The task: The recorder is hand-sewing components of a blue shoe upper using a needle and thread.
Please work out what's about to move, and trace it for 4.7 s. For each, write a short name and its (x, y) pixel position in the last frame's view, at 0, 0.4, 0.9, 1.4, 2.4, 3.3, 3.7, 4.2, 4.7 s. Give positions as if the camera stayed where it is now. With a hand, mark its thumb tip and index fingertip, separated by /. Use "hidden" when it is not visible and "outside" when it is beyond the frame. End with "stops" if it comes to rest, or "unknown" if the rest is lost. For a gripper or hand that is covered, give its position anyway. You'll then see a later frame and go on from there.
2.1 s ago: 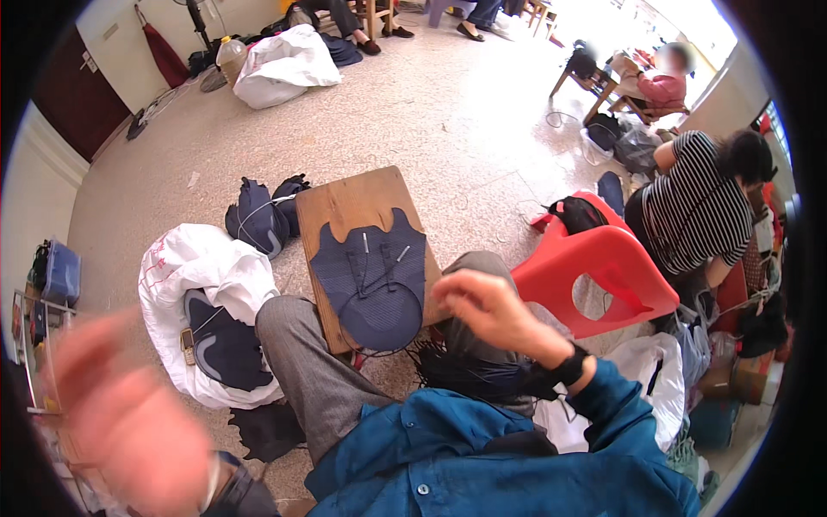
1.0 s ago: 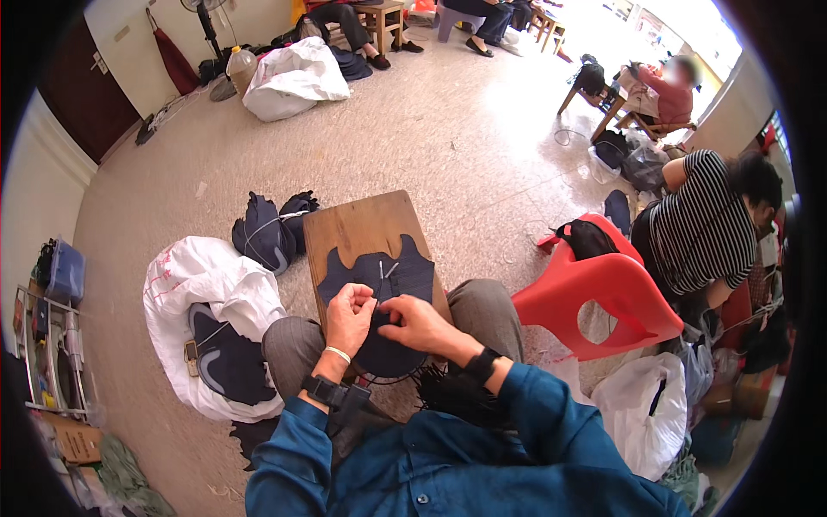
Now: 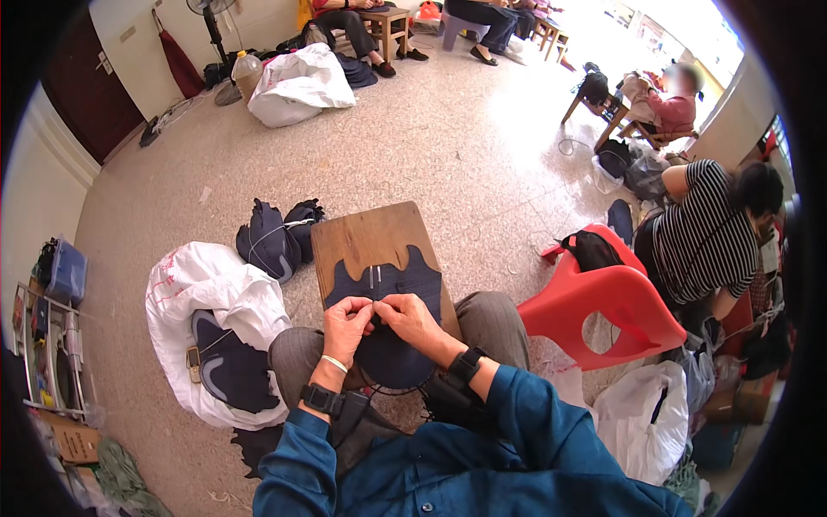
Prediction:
dark shoelace with clear tips: (375, 301) (376, 301) (387, 298) (389, 299) (390, 299) (413, 222) (396, 256) (403, 260) (402, 264)
left hand: (372, 304)/(373, 303) (374, 305)/(375, 303) (366, 319)/(367, 314) (371, 364)/(360, 355) (405, 364)/(413, 345) unknown
right hand: (378, 305)/(380, 312) (376, 304)/(378, 313) (385, 300)/(386, 308) (387, 298)/(385, 308) (387, 295)/(387, 304) (435, 135)/(433, 137) (394, 213)/(392, 224) (406, 217)/(401, 230) (412, 255)/(400, 252)

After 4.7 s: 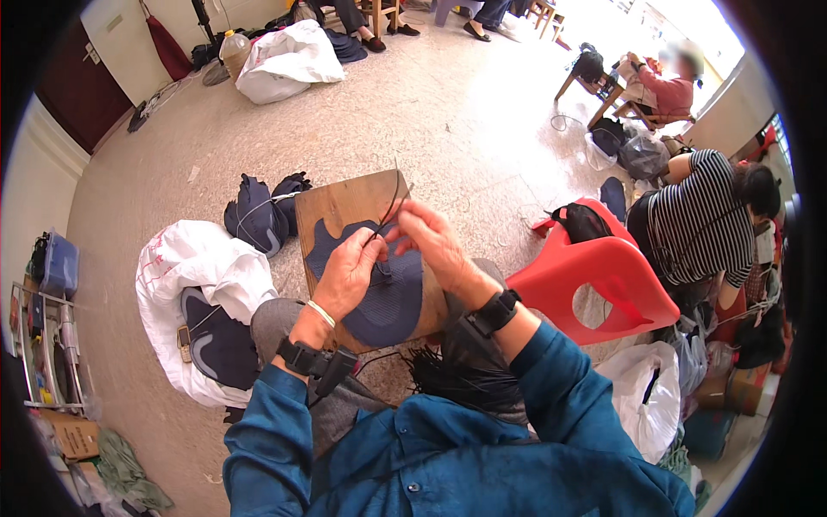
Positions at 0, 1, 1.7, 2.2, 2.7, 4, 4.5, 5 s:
dark shoelace with clear tips: (384, 230) (360, 225) (318, 246) (338, 266) (333, 261) (342, 266) stops
left hand: (381, 240)/(382, 249) (357, 185)/(375, 195) (290, 213)/(290, 204) (329, 276)/(316, 256) (359, 304)/(346, 279) (392, 325)/(394, 306) (370, 298)/(364, 292) (375, 304)/(366, 292)
right hand: (394, 220)/(382, 218) (378, 277)/(370, 265) (386, 270)/(378, 264) (382, 293)/(374, 287) (375, 295)/(371, 291) (375, 262)/(383, 261) (391, 286)/(392, 280) (381, 279)/(387, 276)

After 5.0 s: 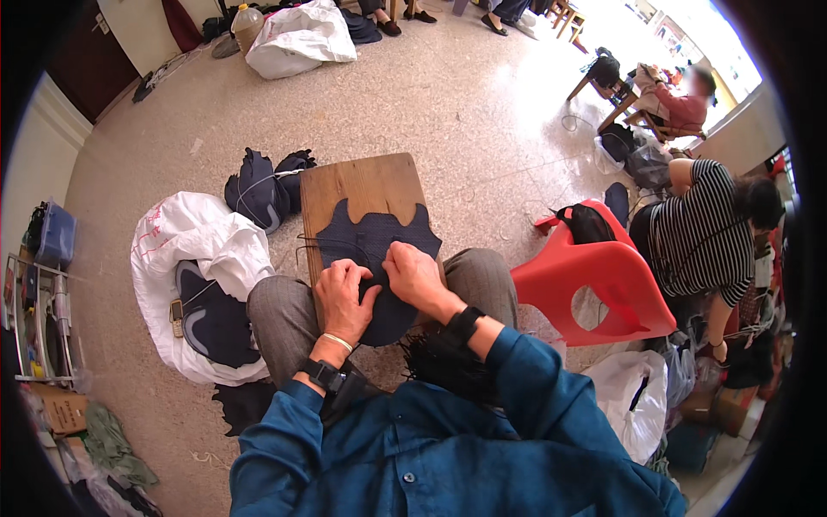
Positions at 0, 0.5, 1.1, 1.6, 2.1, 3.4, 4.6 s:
dark shoelace with clear tips: (349, 248) (347, 245) (354, 253) (354, 263) (355, 241) (377, 223) (373, 253)
left hand: (375, 288)/(367, 276) (367, 267)/(360, 264) (370, 268)/(366, 256) (365, 261)/(367, 270) (367, 235)/(373, 249) (380, 184)/(395, 195) (368, 183)/(379, 166)

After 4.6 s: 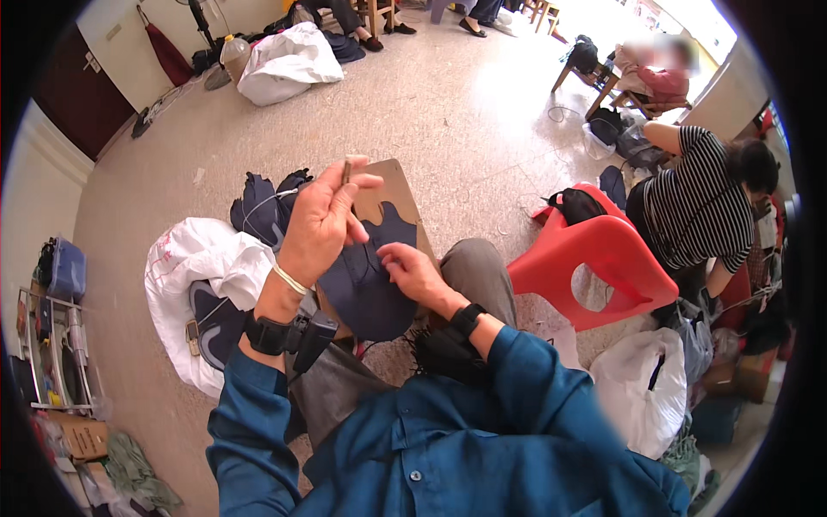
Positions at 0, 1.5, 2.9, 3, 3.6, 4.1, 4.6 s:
left hand: (351, 182)/(361, 168) (379, 288)/(375, 283) (377, 291)/(371, 284) (378, 291)/(371, 284) (374, 291)/(368, 289) (365, 283)/(362, 275) (363, 282)/(360, 275)
right hand: (389, 264)/(381, 258) (398, 282)/(394, 273) (395, 283)/(396, 278) (395, 284)/(397, 279) (397, 281)/(395, 277) (397, 272)/(392, 269) (371, 261)/(382, 264)

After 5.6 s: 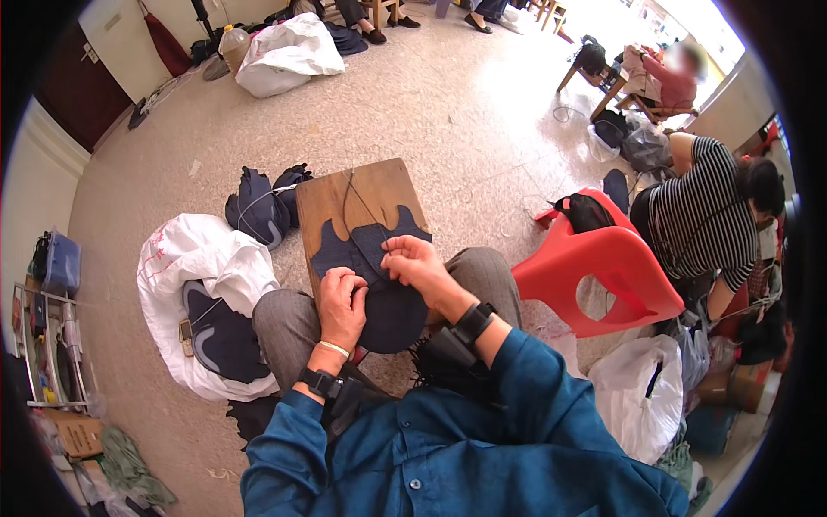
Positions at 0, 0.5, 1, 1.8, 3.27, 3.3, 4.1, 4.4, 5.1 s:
dark shoelace with clear tips: (370, 240) (374, 241) (354, 252) (387, 248) (397, 286) (397, 285) (392, 281) stops
left hand: (364, 289)/(362, 284) (385, 277)/(382, 268) (351, 258)/(353, 256) (378, 250)/(382, 258) (387, 291)/(385, 282) (387, 291)/(385, 282) (390, 293)/(388, 287) (382, 283)/(379, 270) (381, 280)/(384, 276)
right hand: (385, 256)/(384, 253) (374, 230)/(361, 229) (372, 271)/(374, 262) (394, 253)/(384, 246) (427, 276)/(425, 271) (426, 278)/(423, 272) (404, 279)/(405, 277) (410, 270)/(405, 265) (418, 271)/(409, 264)

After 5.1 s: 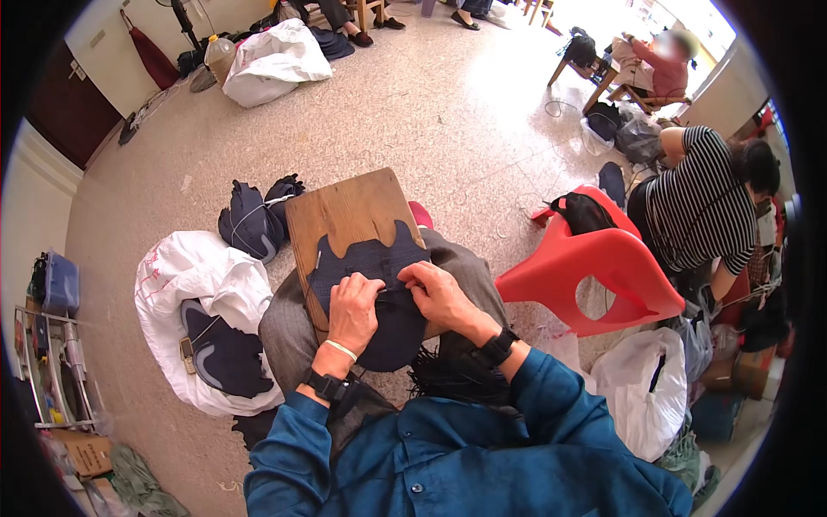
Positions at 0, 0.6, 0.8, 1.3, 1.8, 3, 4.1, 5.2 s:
dark shoelace with clear tips: (389, 293) (392, 293) (360, 295) (368, 308) (372, 305) (363, 308) (362, 304) (366, 295)
left hand: (376, 295)/(379, 290) (378, 290)/(377, 290) (321, 287)/(319, 286) (350, 322)/(348, 320) (319, 272)/(310, 270) (347, 307)/(342, 310) (346, 303)/(345, 305) (356, 297)/(353, 297)
right hand: (413, 284)/(404, 277) (418, 285)/(404, 279) (419, 285)/(405, 279) (395, 300)/(380, 279) (412, 277)/(406, 284) (384, 317)/(377, 306) (379, 314)/(372, 303) (380, 301)/(372, 293)

